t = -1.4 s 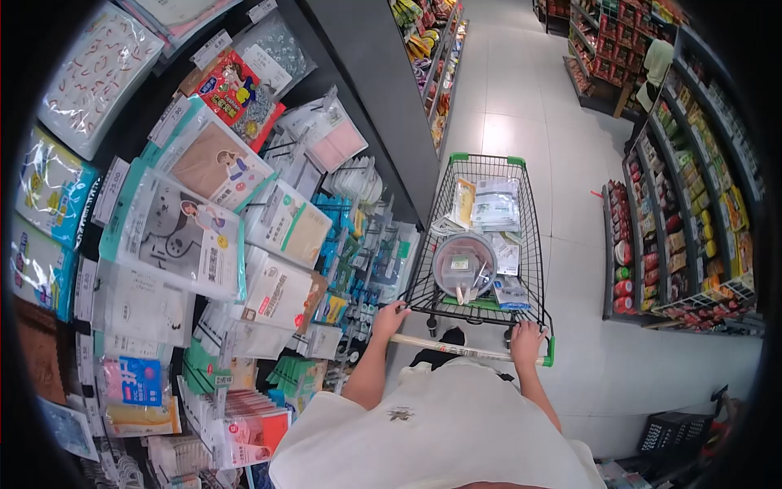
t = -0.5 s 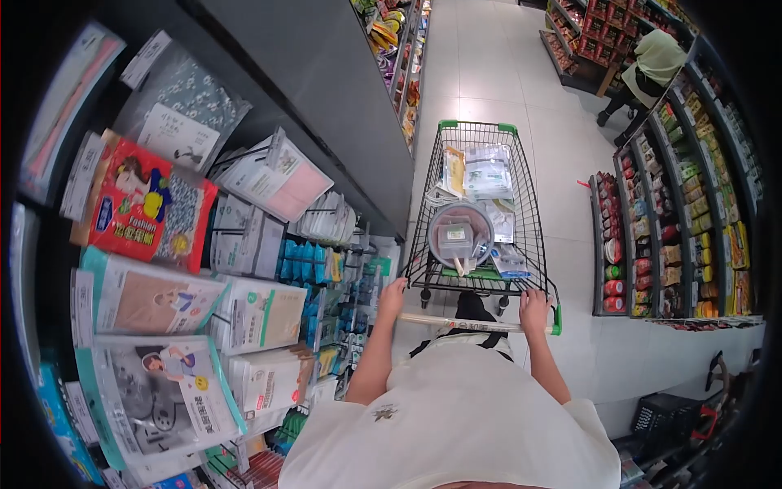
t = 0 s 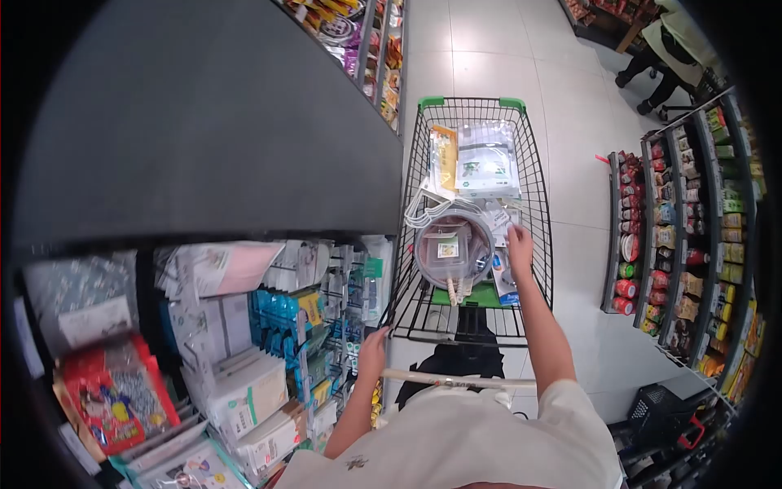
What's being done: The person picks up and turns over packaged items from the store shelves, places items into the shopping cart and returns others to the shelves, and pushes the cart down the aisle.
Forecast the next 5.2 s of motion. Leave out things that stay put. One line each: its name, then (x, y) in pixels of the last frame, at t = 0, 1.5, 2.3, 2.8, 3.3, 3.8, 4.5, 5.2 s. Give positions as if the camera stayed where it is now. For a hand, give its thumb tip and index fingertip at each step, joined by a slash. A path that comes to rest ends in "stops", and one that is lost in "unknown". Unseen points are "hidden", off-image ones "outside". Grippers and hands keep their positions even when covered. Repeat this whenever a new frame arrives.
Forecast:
black wire shopping cart with green trim: (472, 230) (425, 210) (413, 220) stops
white and green laundry bag pack: (486, 161) (456, 188) (322, 324) (292, 350) (268, 347) (254, 349) (225, 337) (225, 327)
left hand: (381, 340)/(385, 328) (373, 287)/(376, 271) (312, 364)/(278, 348) (264, 384)/(267, 377) (244, 391)/(245, 383) (234, 395)/(238, 386) (286, 397)/(278, 387) (297, 399)/(291, 389)
right hand: (510, 227)/(510, 226) (483, 187)/(480, 196) (263, 353)/(271, 345) (239, 367)/(241, 353) (216, 339)/(215, 328) (208, 338)/(204, 332) (192, 336)/(194, 324) (196, 320)/(199, 304)

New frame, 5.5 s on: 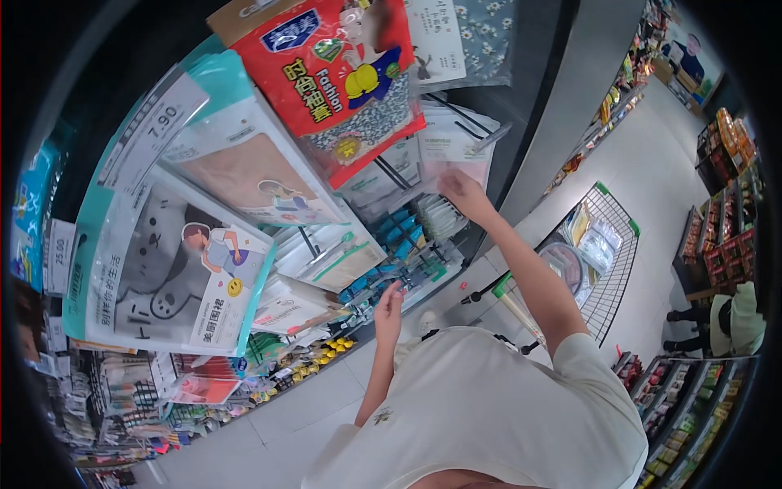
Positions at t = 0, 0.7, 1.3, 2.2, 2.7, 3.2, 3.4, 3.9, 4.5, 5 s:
black wire shopping cart with green trim: (577, 264) (589, 275) (599, 281) (586, 282) (580, 272) (579, 270) (579, 269) (573, 269) (564, 273) (564, 273)
white and green laundry bag pack: (599, 243) (599, 243) (599, 243) (599, 243) (599, 255) (596, 253) (606, 254) (607, 274) (523, 288) (459, 275)
left hand: (398, 293)/(397, 283) (493, 277)/(494, 271) (510, 290)/(519, 287) (505, 280)/(506, 268) (503, 279)/(499, 273) (501, 281)/(497, 274) (499, 279)/(495, 273) (500, 276)/(496, 267) (509, 285)/(504, 252) (453, 267)/(448, 260)
right hand: (441, 188)/(444, 183) (541, 325)/(540, 325) (535, 330)/(539, 323) (587, 308)/(582, 308) (591, 276)/(584, 284) (591, 276)/(586, 278) (605, 275)/(598, 278) (620, 285)/(612, 287) (519, 276)/(528, 275) (472, 257)/(473, 250)

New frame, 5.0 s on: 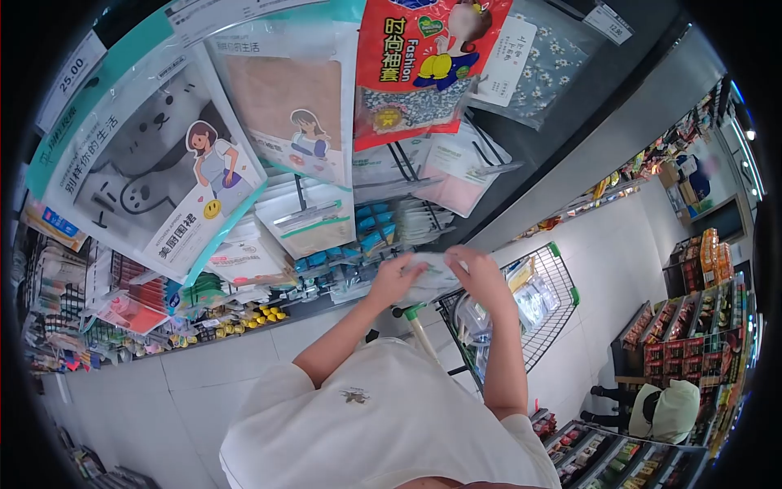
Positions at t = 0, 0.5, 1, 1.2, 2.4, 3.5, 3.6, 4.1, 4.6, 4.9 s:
black wire shopping cart with green trim: (513, 312) (513, 312) (513, 312) (513, 312) (513, 312) (513, 312) (513, 312) (524, 330) (527, 325) (530, 316)
white and green laundry bag pack: (428, 279) (405, 245) (400, 223) (398, 221) (389, 192) (386, 173) stops
left hand: (424, 270)/(421, 261) (384, 220)/(384, 214) (377, 205)/(377, 197) (376, 205)/(376, 198) (355, 251)/(349, 234) (390, 277)/(393, 270) (401, 282)/(405, 276) (454, 312)/(454, 300) (456, 306)/(457, 291) (456, 304)/(458, 290)
right hand: (449, 264)/(451, 260) (422, 246)/(425, 212) (407, 228)/(415, 193) (403, 227)/(412, 192) (395, 223)/(396, 193) (486, 307)/(488, 300) (496, 338)/(499, 334) (480, 370)/(479, 371) (492, 358)/(491, 358) (523, 334)/(515, 333)

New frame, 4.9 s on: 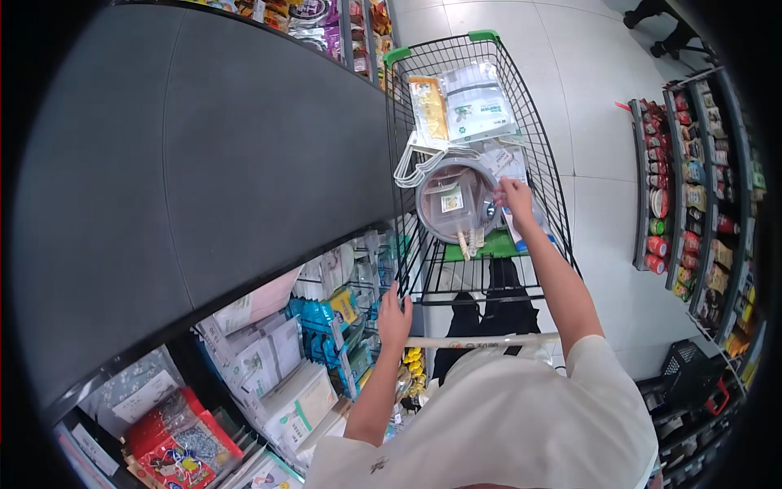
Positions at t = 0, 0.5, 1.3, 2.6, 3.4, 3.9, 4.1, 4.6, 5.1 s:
black wire shopping cart with green trim: (472, 177) (462, 159) (457, 169) (434, 208) stops
white and green laundry bag pack: (477, 103) (473, 103) (492, 136) (382, 361) (316, 374) (297, 373) (294, 370) (285, 357) (271, 366)
left hand: (408, 298)/(394, 283) (404, 295)/(391, 281) (403, 299)/(389, 285) (341, 378)/(333, 362) (290, 407)/(289, 398) (280, 411)/(276, 402) (278, 410)/(273, 401) (293, 395)/(292, 385) (340, 403)/(337, 393)
right hand: (502, 177)/(497, 184) (496, 121)/(501, 132) (513, 144)/(511, 156) (332, 382)/(344, 375) (309, 393)/(280, 394) (293, 404)/(264, 404) (291, 401)/(265, 399) (290, 403)/(263, 404) (287, 403)/(262, 409)

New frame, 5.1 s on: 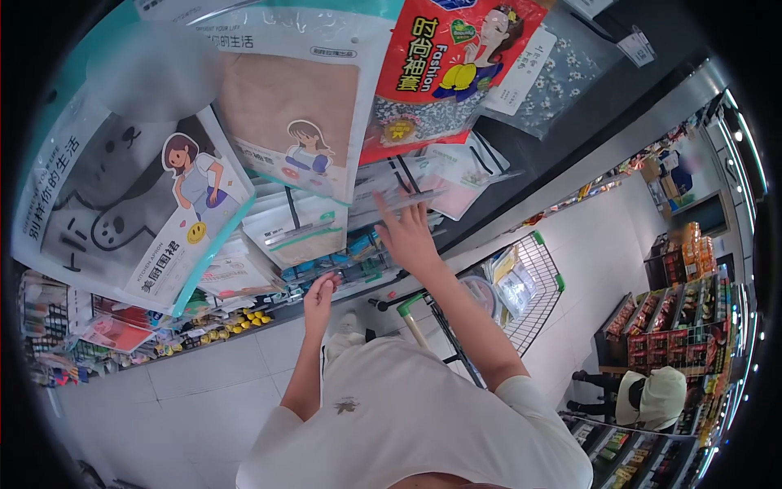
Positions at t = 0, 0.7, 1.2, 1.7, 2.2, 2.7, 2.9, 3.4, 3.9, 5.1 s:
black wire shopping cart with green trim: (499, 296) (499, 296) (500, 321) (505, 317) (503, 307) (503, 306) (502, 306) (497, 315) (498, 307) (498, 307)
white and green laundry bag pack: (389, 196) (385, 179) stops
white and green laundry bag pack: (517, 287) (517, 287) (517, 287) (517, 287) (515, 298) (518, 300) (527, 304) (523, 334) (492, 312) (428, 272)
left hand: (328, 282)/(333, 274) (386, 290)/(389, 287) (449, 310)/(448, 300) (441, 316)/(441, 308) (440, 314)/(442, 306) (443, 315)/(445, 307) (443, 315)/(443, 306) (445, 317)/(446, 304) (470, 275)/(472, 263) (373, 282)/(376, 276)
right hand: (381, 228)/(379, 194) (485, 336)/(485, 339) (477, 369)/(476, 371) (500, 348)/(495, 350) (515, 308)/(506, 310) (514, 318)/(512, 318) (529, 321)/(525, 320) (550, 338)/(548, 331) (548, 323)/(538, 307) (489, 263)/(489, 259)

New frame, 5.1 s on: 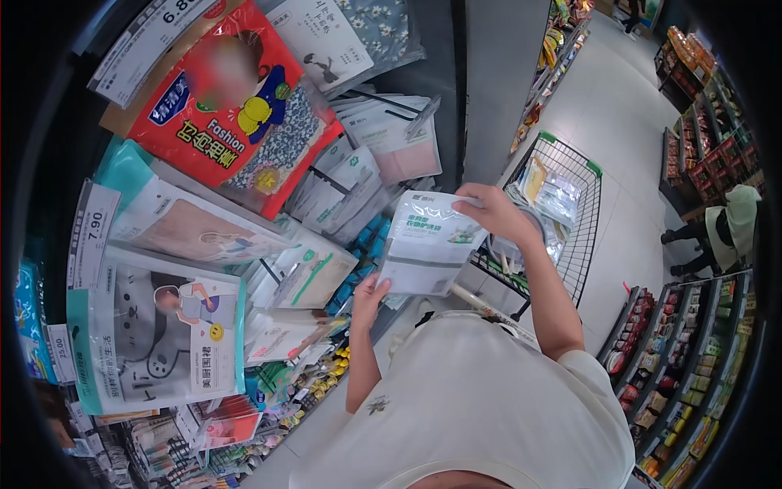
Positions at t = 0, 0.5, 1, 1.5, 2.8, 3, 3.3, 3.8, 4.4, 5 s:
black wire shopping cart with green trim: (544, 220) (544, 220) (544, 220) (544, 220) (544, 220) (537, 229) (542, 235) (543, 239) (540, 230) (536, 223)
white and green laundry bag pack: (428, 242) (396, 280) (372, 238) (370, 233) (341, 195) stops
left hand: (385, 280)/(387, 273) (375, 274)/(377, 270) (344, 245)/(352, 240) (333, 234)/(340, 229) (388, 278)/(392, 273) (424, 267)/(426, 262) (473, 260)/(471, 249) (474, 258)/(472, 253) (483, 259)/(478, 256) (482, 255)/(481, 250)
right hand: (457, 206)/(459, 201) (397, 253)/(396, 246) (390, 241)/(369, 215) (376, 232)/(355, 207) (485, 243)/(480, 232) (550, 278)/(551, 272) (556, 305)/(556, 306) (554, 305)/(553, 306) (567, 248)/(560, 255) (559, 212)/(556, 214)

